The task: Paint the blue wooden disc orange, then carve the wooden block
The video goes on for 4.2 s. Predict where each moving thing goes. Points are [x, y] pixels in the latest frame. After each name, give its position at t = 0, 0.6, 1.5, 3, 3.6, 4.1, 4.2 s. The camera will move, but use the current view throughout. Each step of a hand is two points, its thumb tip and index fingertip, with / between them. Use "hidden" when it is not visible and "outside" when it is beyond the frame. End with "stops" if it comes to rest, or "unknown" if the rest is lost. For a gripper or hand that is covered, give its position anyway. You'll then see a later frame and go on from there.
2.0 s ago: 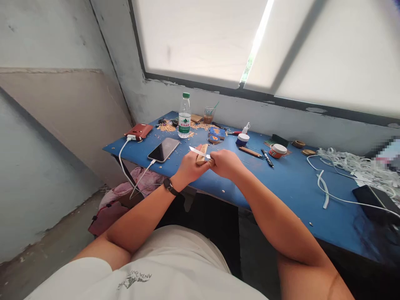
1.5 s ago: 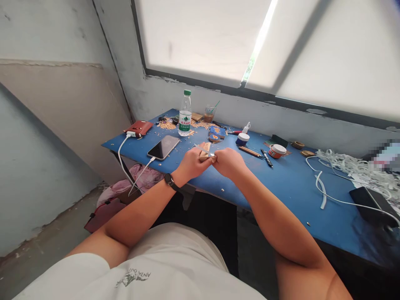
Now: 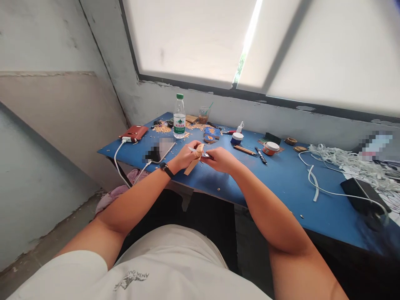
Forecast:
left hand: [206, 149]/[201, 150] [205, 146]/[199, 153] [205, 146]/[199, 156] [205, 149]/[196, 157] [202, 140]/[196, 154] [203, 147]/[195, 155] [202, 146]/[196, 155]

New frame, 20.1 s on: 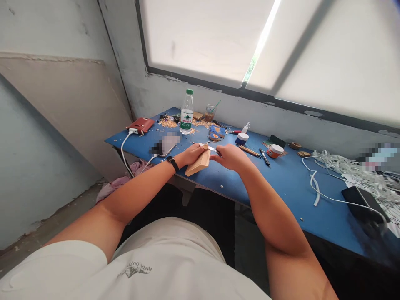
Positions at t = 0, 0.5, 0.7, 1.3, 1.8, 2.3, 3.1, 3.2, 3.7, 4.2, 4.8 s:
left hand: [208, 147]/[202, 155] [210, 148]/[203, 155] [211, 148]/[203, 157] [206, 147]/[202, 153] [207, 143]/[201, 154] [208, 137]/[201, 153] [203, 148]/[202, 154] [203, 147]/[201, 154] [205, 145]/[201, 153] unknown
right hand: [207, 155]/[217, 159] [207, 156]/[215, 161] [208, 157]/[216, 161] [205, 154]/[209, 161] [203, 153]/[217, 160] [202, 155]/[212, 161] [207, 154]/[216, 161] [207, 154]/[216, 161] [206, 153]/[216, 161] [204, 154]/[218, 158] [203, 152]/[209, 153]

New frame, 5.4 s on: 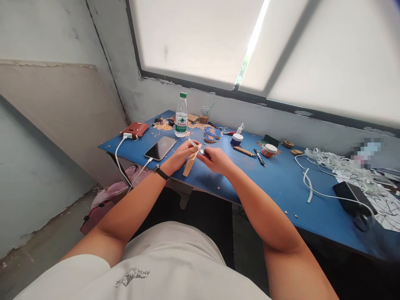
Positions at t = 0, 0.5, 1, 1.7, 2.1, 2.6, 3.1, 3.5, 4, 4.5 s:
light wooden block: [191, 162] [193, 155] [193, 154] [191, 153] [189, 154] [192, 155] [191, 154] [194, 156] [190, 155] hidden
left hand: [203, 146]/[199, 146] [204, 161]/[201, 146] [202, 159]/[200, 147] [198, 156]/[197, 148] [196, 155]/[194, 144] [203, 157]/[199, 151] [199, 157]/[198, 148] [202, 159]/[202, 157] [199, 156]/[198, 148] unknown
right hand: [195, 155]/[206, 159] [197, 159]/[202, 162] [201, 160]/[201, 163] [200, 157]/[202, 159] [196, 154]/[203, 161] [199, 160]/[197, 160] [198, 156]/[203, 161] [201, 160]/[199, 163] [197, 156]/[204, 163] [204, 161]/[201, 164]

